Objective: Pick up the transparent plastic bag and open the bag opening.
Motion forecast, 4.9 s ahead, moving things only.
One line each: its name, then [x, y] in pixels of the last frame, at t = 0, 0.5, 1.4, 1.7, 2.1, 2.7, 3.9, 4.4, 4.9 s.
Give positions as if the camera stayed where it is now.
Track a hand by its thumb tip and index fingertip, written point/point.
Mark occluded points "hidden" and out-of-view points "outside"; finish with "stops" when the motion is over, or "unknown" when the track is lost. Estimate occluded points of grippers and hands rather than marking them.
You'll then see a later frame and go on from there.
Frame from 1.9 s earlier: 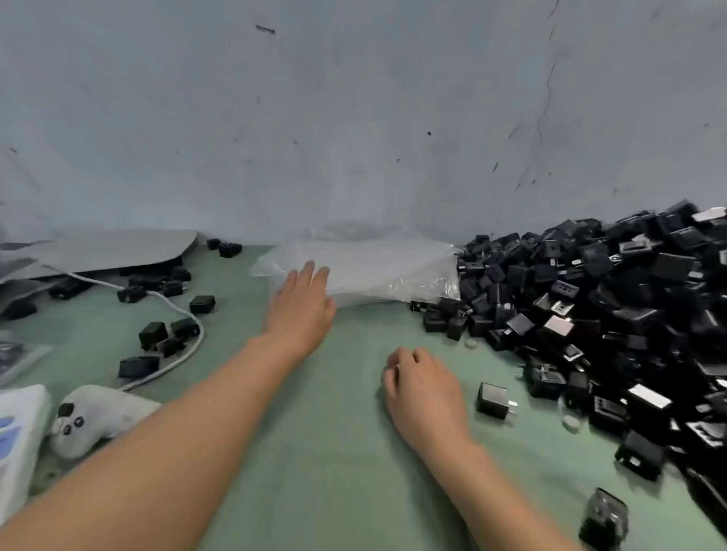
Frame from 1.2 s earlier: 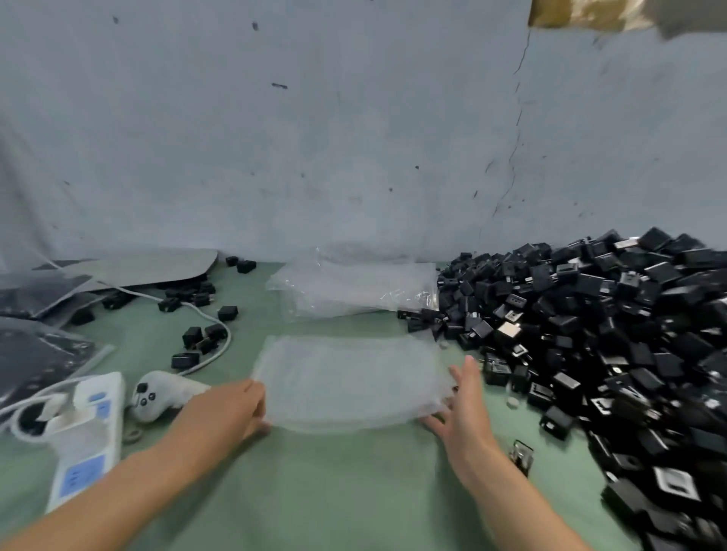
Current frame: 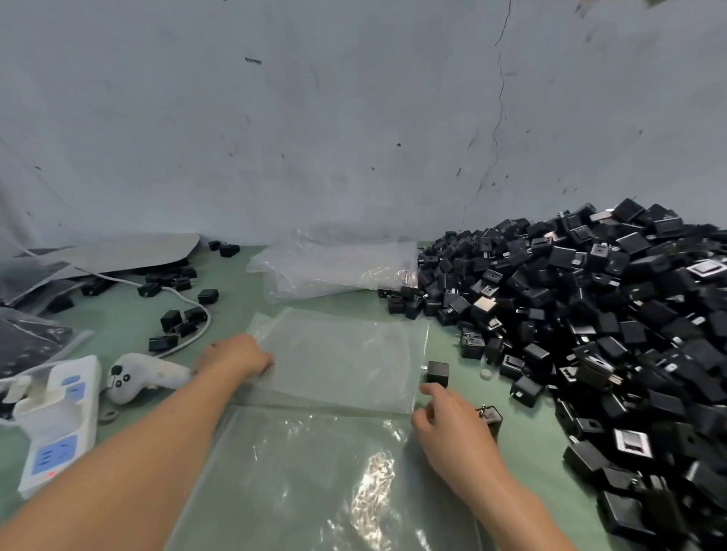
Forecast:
transparent zip bag: [329, 483] [329, 477] [341, 443] [328, 437] [309, 428] [286, 427] [308, 410] [378, 421] hidden
bunch of clear plastic bags: [338, 360] [332, 240] [331, 265] stops
left hand: [267, 359]/[243, 356] [269, 232]/[261, 226] [225, 408]/[218, 429] [271, 299]/[257, 298] [394, 493]/[390, 486] [375, 478]/[369, 488] [338, 425]/[324, 427] [308, 527]/[369, 482] unknown
right hand: [421, 399]/[420, 372] [416, 411]/[404, 403] [446, 381]/[438, 366] [434, 370]/[413, 372] [399, 459]/[387, 475] [387, 445]/[369, 448] [411, 457]/[418, 482] [406, 478]/[387, 444] unknown

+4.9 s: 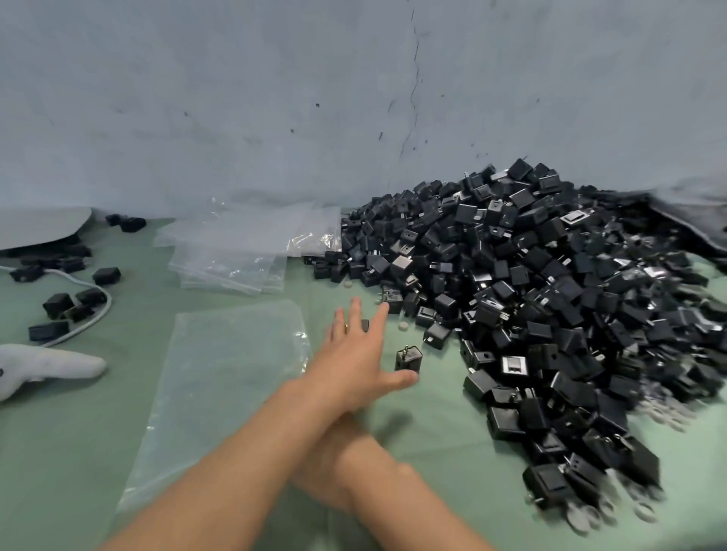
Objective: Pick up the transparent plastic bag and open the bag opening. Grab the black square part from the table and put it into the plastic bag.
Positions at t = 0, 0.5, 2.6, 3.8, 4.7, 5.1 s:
transparent zip bag: hidden hidden hidden [299, 405] [282, 452] [295, 449]
black square charger: [409, 360] hidden hidden [145, 418] [106, 447] [106, 447]

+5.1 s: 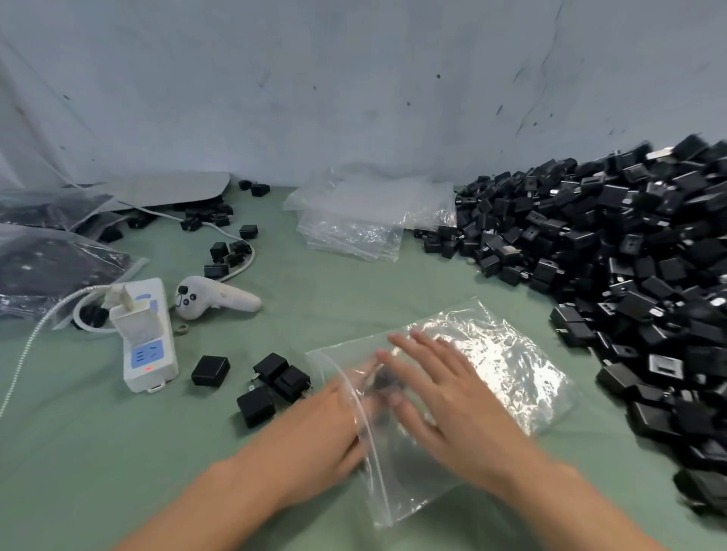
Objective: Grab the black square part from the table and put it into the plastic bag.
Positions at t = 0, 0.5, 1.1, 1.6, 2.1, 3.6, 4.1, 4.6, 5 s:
transparent zip bag: [443, 398] [417, 396] [366, 419] [365, 408] [380, 383] [401, 391] [400, 392] [401, 393] [395, 395]
black square charger: [383, 384] [413, 351] [440, 321] [443, 313] [480, 315] stops
black square charger: [292, 383] [292, 383] hidden hidden hidden [303, 386] [342, 399] [419, 373] [457, 355]
right hand: [392, 390]/[375, 345] [337, 445]/[312, 380] [460, 360]/[453, 322] [473, 357]/[464, 344] [460, 345]/[448, 335] [489, 351]/[475, 342] [487, 350]/[474, 342] [484, 352]/[471, 337] [491, 346]/[479, 323]

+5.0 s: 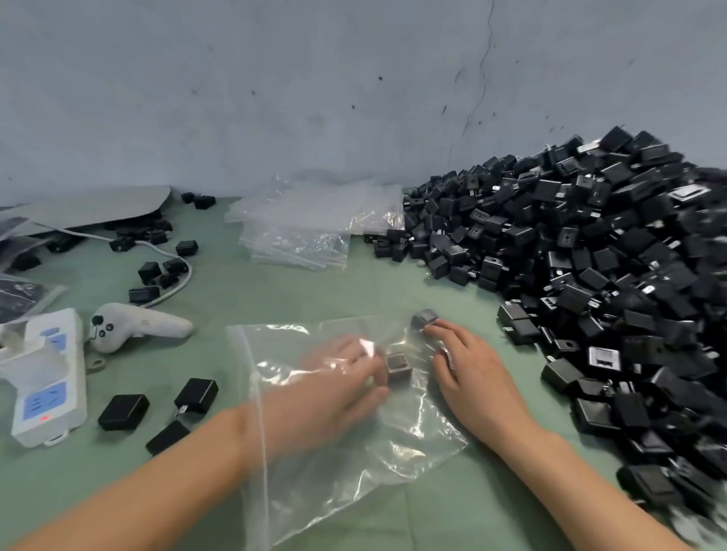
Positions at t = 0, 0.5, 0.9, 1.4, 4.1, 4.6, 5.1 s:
transparent zip bag: [341, 415] [345, 419] [348, 417] [339, 379] [357, 408] [355, 409] [354, 414]
black square charger: [396, 368] [430, 341] [437, 332] [439, 326] stops
black square charger: [168, 439] [168, 439] [168, 439] [168, 439] [425, 357] [452, 342] [458, 341]
left hand: [391, 387]/[385, 381] [429, 374]/[435, 362] [439, 358]/[445, 349] [193, 368]/[229, 383] [397, 384]/[432, 371] [431, 371]/[460, 357] [448, 375]/[461, 361]
right hand: [437, 353]/[425, 329] [450, 344]/[431, 320] [463, 344]/[450, 340] [449, 358]/[436, 351] [440, 306]/[409, 282] [484, 327]/[457, 304] [481, 325]/[458, 305]

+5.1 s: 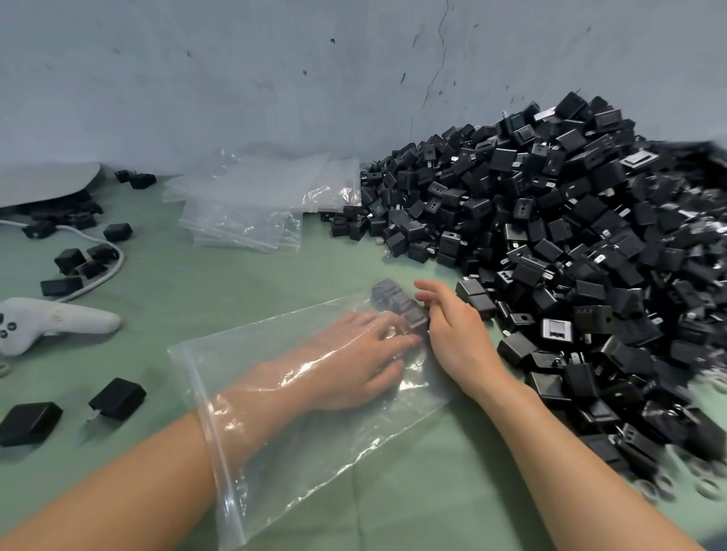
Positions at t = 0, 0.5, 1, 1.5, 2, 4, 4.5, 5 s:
transparent zip bag: [307, 403] [305, 376] [296, 361] [303, 360] [328, 369] [321, 398] [324, 393] [314, 394]
black square charger: [30, 424] [30, 424] [81, 418] [131, 413] [224, 393] hidden hidden hidden
left hand: [401, 356]/[416, 340] [317, 366]/[339, 355] [87, 400]/[92, 369] [168, 414]/[173, 372] [233, 411]/[250, 391] unknown
right hand: [437, 302]/[414, 282] [415, 316]/[399, 293] [390, 329]/[386, 282] [362, 337]/[345, 296] [242, 379]/[200, 330] [233, 348]/[215, 344] [229, 349]/[212, 347] [386, 277]/[358, 258]

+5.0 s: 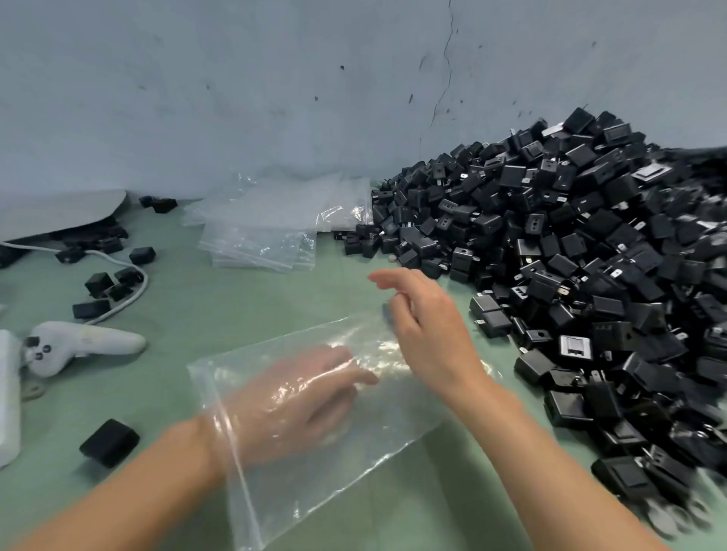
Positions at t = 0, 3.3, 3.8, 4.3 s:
transparent zip bag: [329, 415] [315, 436] [331, 430] [283, 457]
black square charger: [110, 443] hidden hidden [388, 421]
right hand: [398, 297]/[370, 278] [209, 429]/[186, 430] [212, 419]/[188, 423] [341, 301]/[310, 290]

